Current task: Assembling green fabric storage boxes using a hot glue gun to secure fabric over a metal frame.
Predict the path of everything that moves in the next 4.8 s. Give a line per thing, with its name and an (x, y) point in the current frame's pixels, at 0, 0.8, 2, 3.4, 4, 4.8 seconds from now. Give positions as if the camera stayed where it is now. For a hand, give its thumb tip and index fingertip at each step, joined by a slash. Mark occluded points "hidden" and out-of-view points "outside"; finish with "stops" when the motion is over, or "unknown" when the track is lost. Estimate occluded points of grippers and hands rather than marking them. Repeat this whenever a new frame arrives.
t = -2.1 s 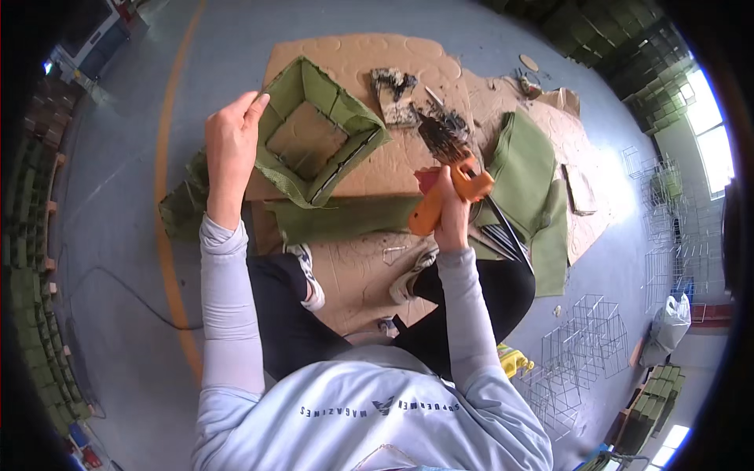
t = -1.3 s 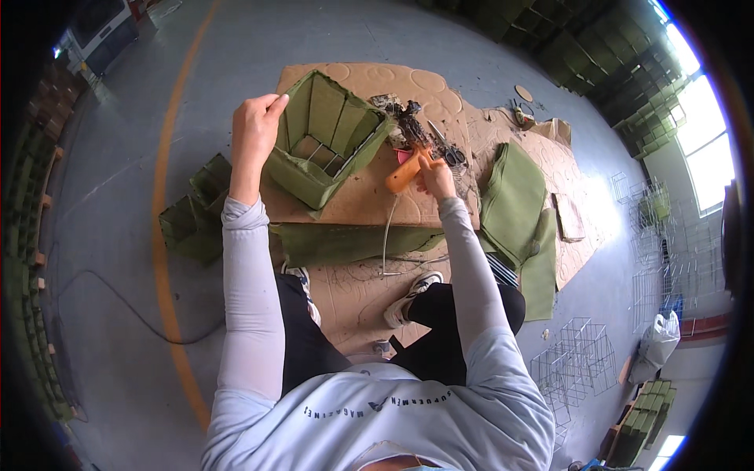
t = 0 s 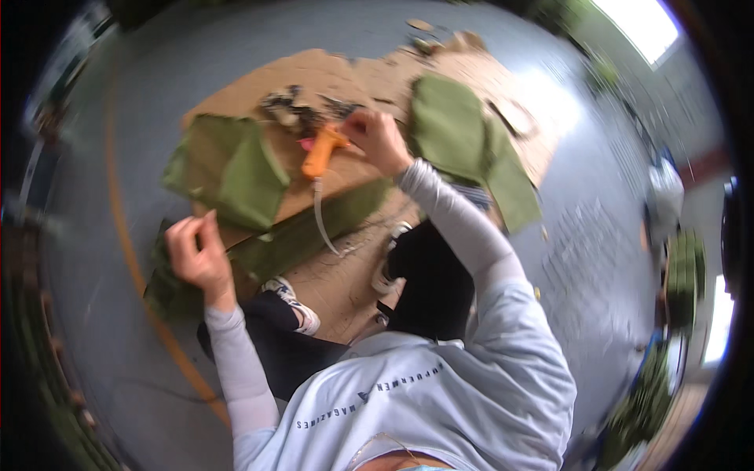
left hand: (210, 210)/(201, 222) (282, 234)/(279, 232) (319, 228)/(270, 180) (366, 248)/(359, 230) (352, 231)/(349, 207) (342, 247)/(336, 202)
right hand: (342, 128)/(348, 127) (536, 298)/(526, 306) (303, 219)/(277, 218) (425, 149)/(357, 126) (415, 155)/(336, 131) (358, 188)/(337, 164)

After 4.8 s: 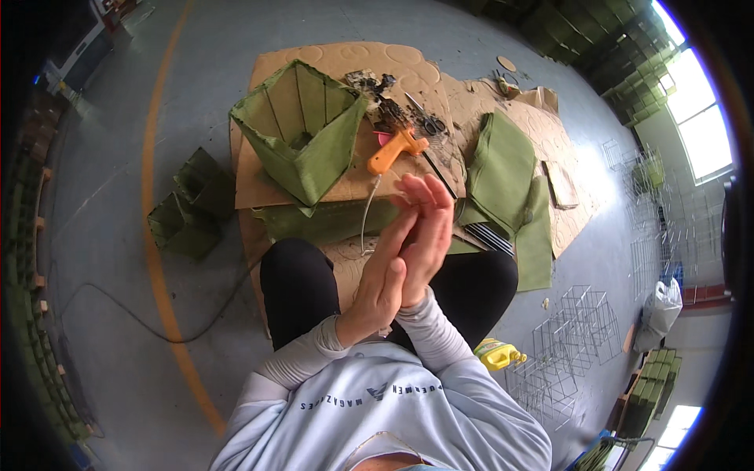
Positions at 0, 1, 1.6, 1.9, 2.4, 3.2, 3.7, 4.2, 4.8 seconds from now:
green fabric box on a wire frame: (299, 130) (299, 130) (299, 130) (296, 124) (284, 112) (274, 109) stops
left hand: (411, 259)/(417, 212) (416, 261)/(418, 248) (268, 199)/(266, 189) (230, 129)/(247, 106) (305, 161)/(304, 149) (293, 145)/(295, 126) (285, 137)/(289, 124) (314, 132)/(310, 116) (310, 127)/(307, 119)
right hand: (443, 208)/(427, 176) (432, 168)/(410, 156) (416, 143)/(410, 135) (364, 127)/(346, 118) (356, 149)/(346, 128) (350, 128)/(337, 111) (339, 126)/(324, 111) (332, 113)/(326, 110) (338, 125)/(324, 116)

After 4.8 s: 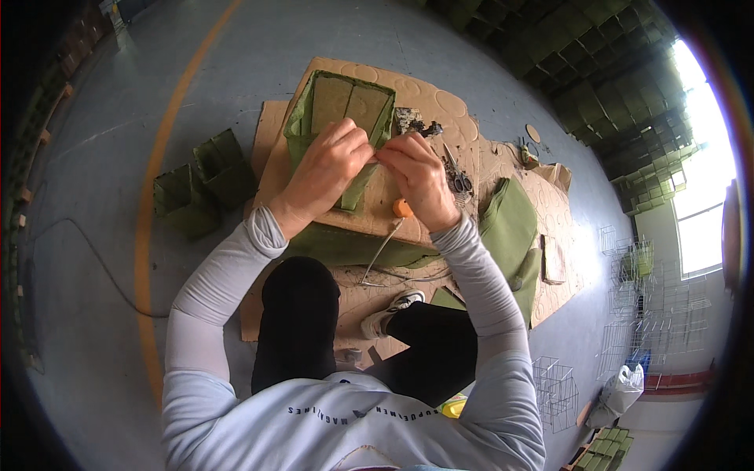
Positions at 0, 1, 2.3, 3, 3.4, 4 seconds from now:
green fabric box on a wire frame: (339, 130) (339, 127) (350, 131) (345, 135) (341, 141) (350, 141)
left hand: (365, 160)/(365, 151) (370, 170)/(372, 158) (363, 142)/(364, 133) (353, 162)/(359, 150) (356, 148)/(356, 144) (364, 155)/(359, 149)

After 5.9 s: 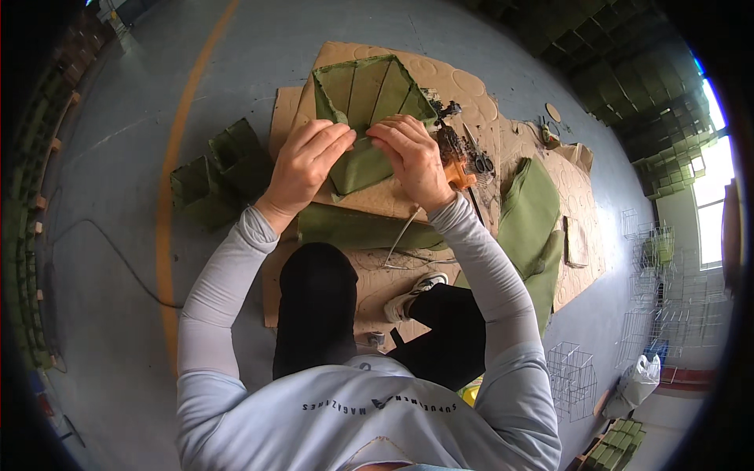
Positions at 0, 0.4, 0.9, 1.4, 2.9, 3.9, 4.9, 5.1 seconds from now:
green fabric box on a wire frame: (369, 118) (367, 115) (369, 117) (374, 118) (374, 118) (385, 121) (388, 123) (394, 136)
left hand: (338, 152)/(350, 133) (368, 144)/(365, 139) (341, 139)/(347, 126) (383, 137)/(379, 129) (361, 130)/(363, 118) (361, 133)/(362, 125) (400, 140)/(394, 135) (421, 181)/(412, 179)
right hand: (377, 143)/(374, 131) (391, 133)/(388, 128) (382, 159)/(381, 138) (402, 147)/(401, 142) (384, 140)/(389, 136) (426, 131)/(423, 123) (421, 125)/(419, 123) (435, 155)/(462, 166)

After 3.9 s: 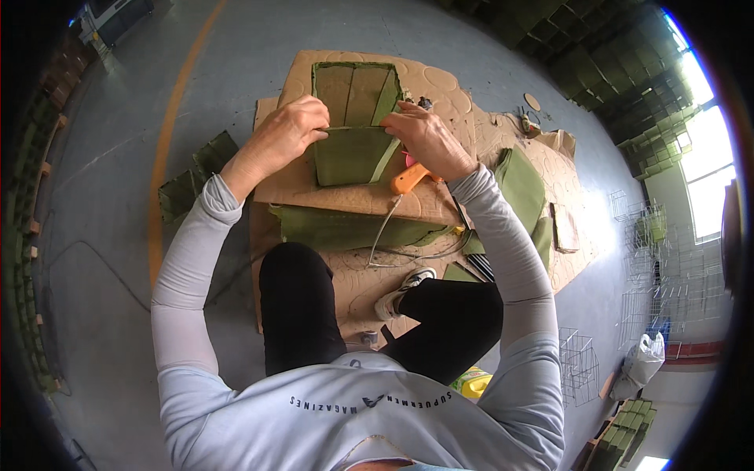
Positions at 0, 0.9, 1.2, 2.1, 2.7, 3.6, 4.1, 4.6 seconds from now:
green fabric box on a wire frame: (355, 121) (358, 122) (365, 134) (381, 189) (388, 192) (383, 190) (382, 192) (357, 154)
left hand: (333, 134)/(332, 127) (370, 138)/(365, 134) (392, 175)/(383, 174) (395, 252)/(391, 253) (402, 259)/(398, 258) (393, 255)/(385, 259) (391, 258)/(381, 261) (385, 208)/(378, 208)
right hand: (395, 127)/(392, 120) (388, 121)/(387, 120) (406, 149)/(434, 158) (433, 233)/(453, 241) (435, 220)/(457, 232) (447, 262)/(444, 250) (429, 256)/(418, 233) (420, 208)/(407, 207)

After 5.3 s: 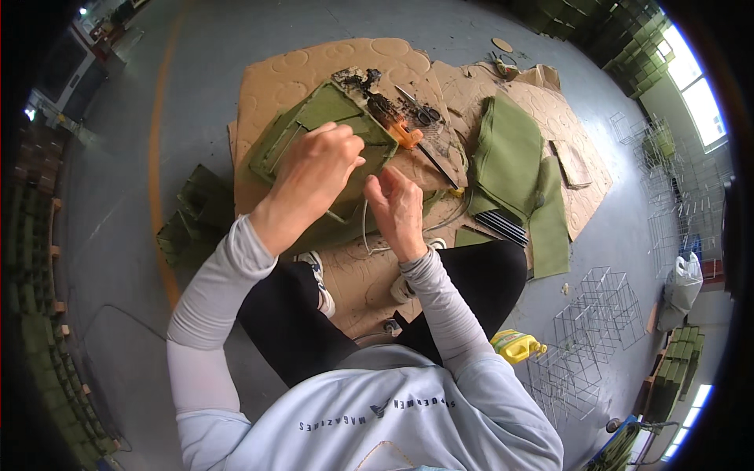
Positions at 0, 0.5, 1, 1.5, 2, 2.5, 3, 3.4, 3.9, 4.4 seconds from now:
green fabric box on a wire frame: (320, 147) (311, 160) (295, 155) (316, 154) (284, 161) (289, 168) (304, 163) stops
left hand: (359, 157)/(354, 153) (329, 106)/(330, 94) (335, 98)/(347, 86) (292, 94)/(304, 79) (310, 95)/(312, 79) (340, 118)/(345, 101) (358, 120)/(360, 113) (357, 115)/(354, 114) (358, 114)/(355, 113) (347, 109)/(346, 108)
right hand: (373, 179)/(380, 184) (372, 142)/(372, 137) (351, 125)/(351, 127) (328, 137)/(337, 127) (325, 138)/(332, 141) (341, 140)/(346, 154) (356, 144)/(358, 156) (379, 138)/(374, 151) (357, 151)/(383, 148) (355, 141)/(380, 146)

